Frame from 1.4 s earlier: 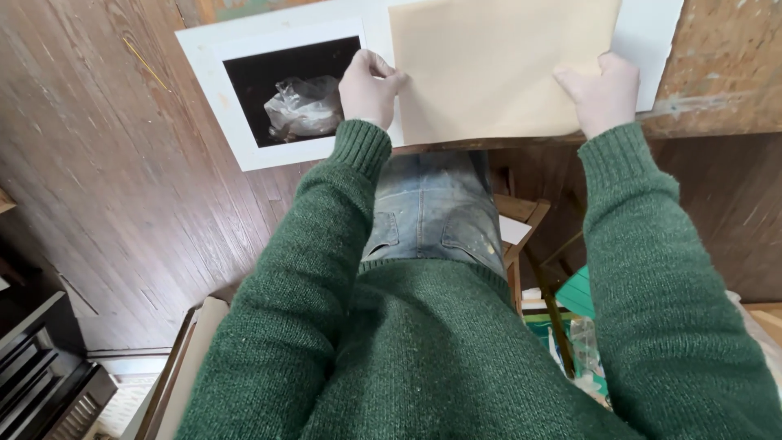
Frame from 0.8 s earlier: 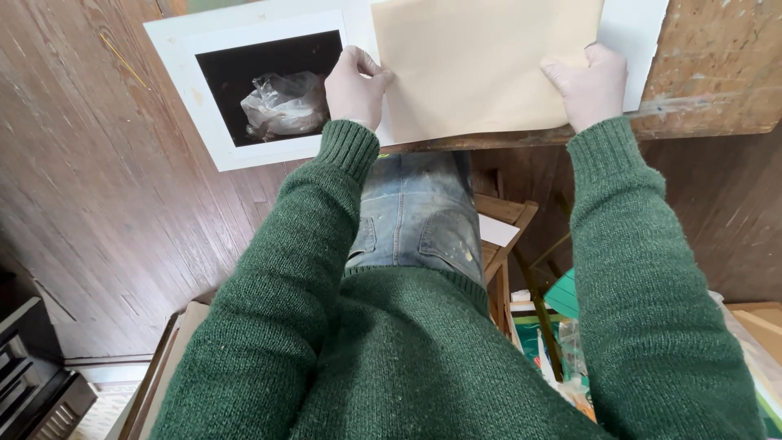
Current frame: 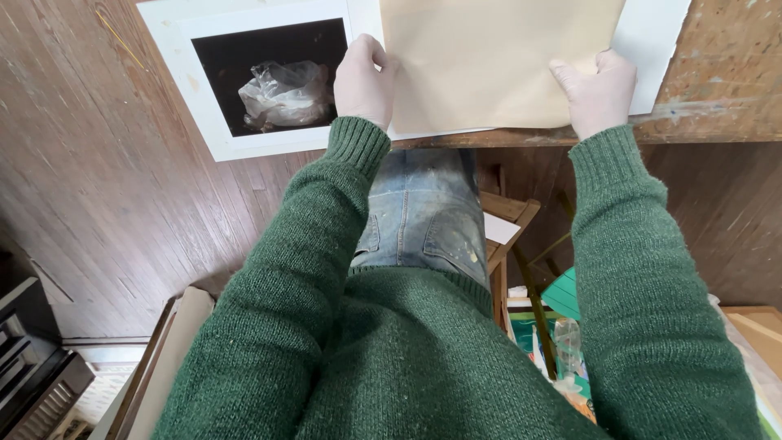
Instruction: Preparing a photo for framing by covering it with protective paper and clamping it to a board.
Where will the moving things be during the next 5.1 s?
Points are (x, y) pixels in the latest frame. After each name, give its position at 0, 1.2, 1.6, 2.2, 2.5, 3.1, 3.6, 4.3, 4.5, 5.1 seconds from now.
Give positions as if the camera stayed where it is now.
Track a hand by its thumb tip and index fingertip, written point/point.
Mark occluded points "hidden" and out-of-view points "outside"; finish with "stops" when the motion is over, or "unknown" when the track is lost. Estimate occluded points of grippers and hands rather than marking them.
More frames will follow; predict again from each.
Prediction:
left hand: (393, 58)/(377, 66) (386, 88)/(388, 73) (384, 66)/(391, 20) (380, 55)/(394, 3) (379, 62)/(385, 24) (377, 90)/(393, 24) (386, 95)/(388, 60) (379, 73)/(392, 26) (428, 93)/(410, 14) (437, 81)/(416, 2)

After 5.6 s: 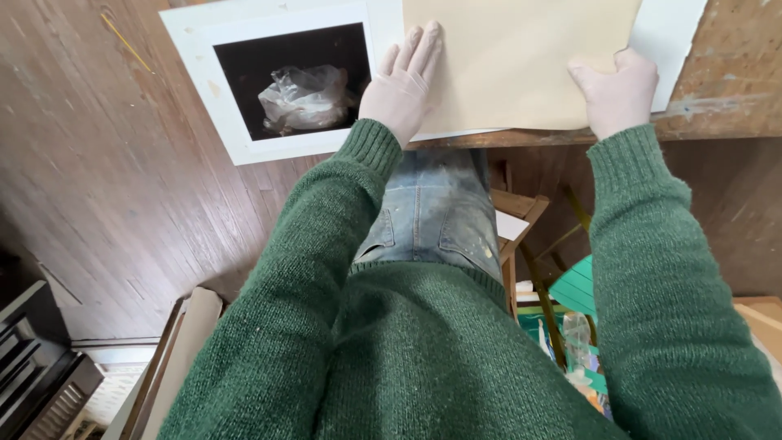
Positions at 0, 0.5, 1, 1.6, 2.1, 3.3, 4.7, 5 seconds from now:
left hand: (424, 93)/(436, 34) (433, 109)/(433, 42) (411, 75)/(424, 33) (418, 73)/(433, 27) (417, 75)/(437, 31) (415, 69)/(431, 39) (405, 71)/(401, 5) (401, 71)/(401, 20)

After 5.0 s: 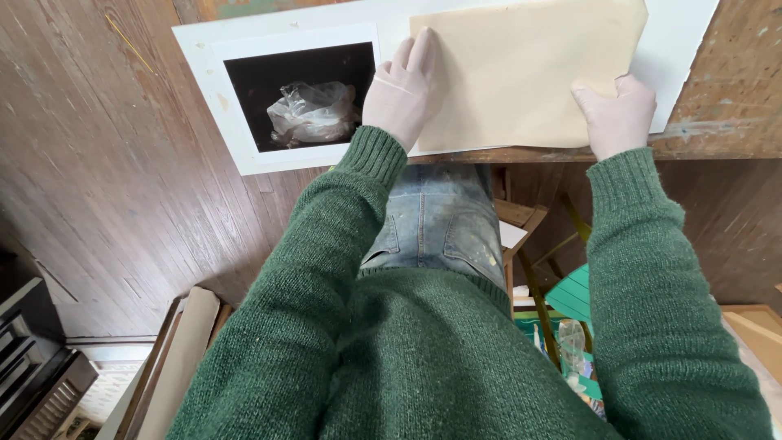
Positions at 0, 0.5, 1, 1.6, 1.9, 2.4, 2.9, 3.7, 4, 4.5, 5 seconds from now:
left hand: (413, 86)/(415, 37) (419, 84)/(435, 38) (402, 88)/(443, 44) (406, 89)/(445, 42) (407, 91)/(443, 44) (412, 96)/(442, 41) (417, 118)/(437, 49) (415, 97)/(440, 41) (416, 104)/(430, 47) (428, 94)/(433, 42) (420, 90)/(437, 27)
right hand: (576, 87)/(583, 77) (576, 88)/(584, 80) (579, 89)/(588, 78) (581, 91)/(592, 83) (582, 92)/(600, 98) (580, 91)/(592, 86) stops

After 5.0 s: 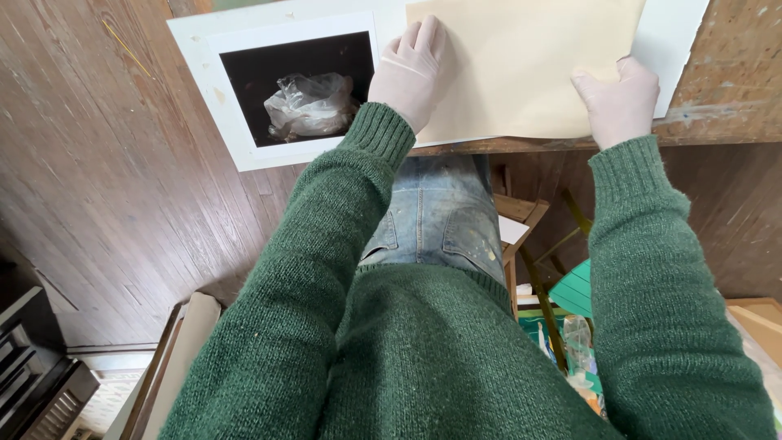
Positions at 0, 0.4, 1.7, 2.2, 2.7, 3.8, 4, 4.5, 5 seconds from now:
beige protective paper sheet: (519, 68) (520, 68) (526, 76) (554, 81) (512, 77) (517, 70) (521, 68) (530, 69) (530, 68)
beige protective paper sheet: hidden hidden hidden outside hidden (346, 90) (268, 121) (385, 82) (392, 84)
right hand: (577, 75)/(588, 67) (577, 76)/(589, 65) (577, 83)/(585, 72) (568, 87)/(570, 92) (577, 88)/(583, 80) (576, 82)/(585, 68) stops

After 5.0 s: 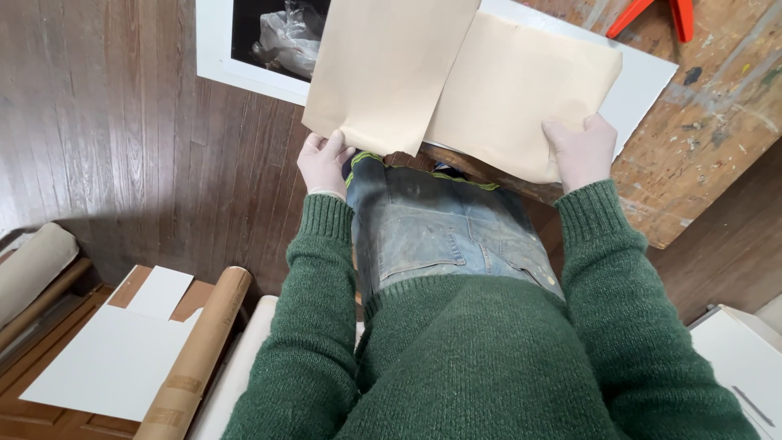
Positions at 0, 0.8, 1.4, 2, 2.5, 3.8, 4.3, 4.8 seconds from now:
beige protective paper sheet: (389, 67) (390, 80) (494, 85) (364, 72) (368, 75) (374, 133) stops
left hand: (338, 130)/(337, 127) (381, 154)/(391, 146) (359, 154)/(358, 143) (323, 133)/(322, 129) (324, 127)/(324, 126) (375, 271)/(374, 273) (431, 275)/(420, 275) (406, 252)/(402, 250)

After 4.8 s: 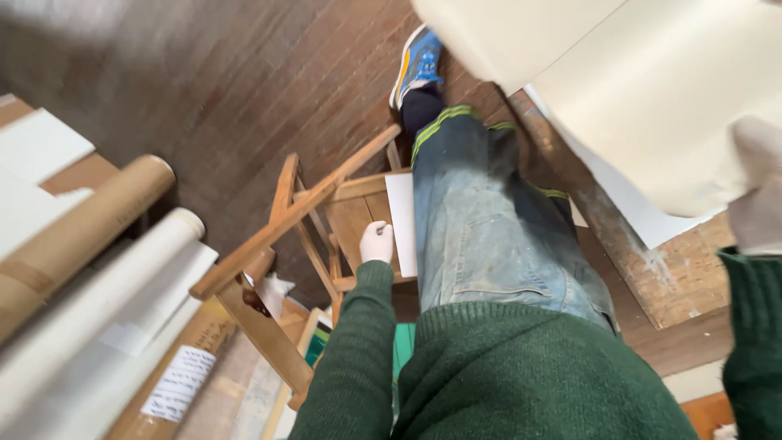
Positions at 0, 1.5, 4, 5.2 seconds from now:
beige protective paper sheet: (672, 104) (714, 87) (748, 54) (712, 101)
left hand: (388, 226)/(383, 223) outside outside (411, 186)/(397, 193)
right hand: (735, 144)/(733, 128) (735, 125)/(722, 135) (771, 103)/(765, 95) outside

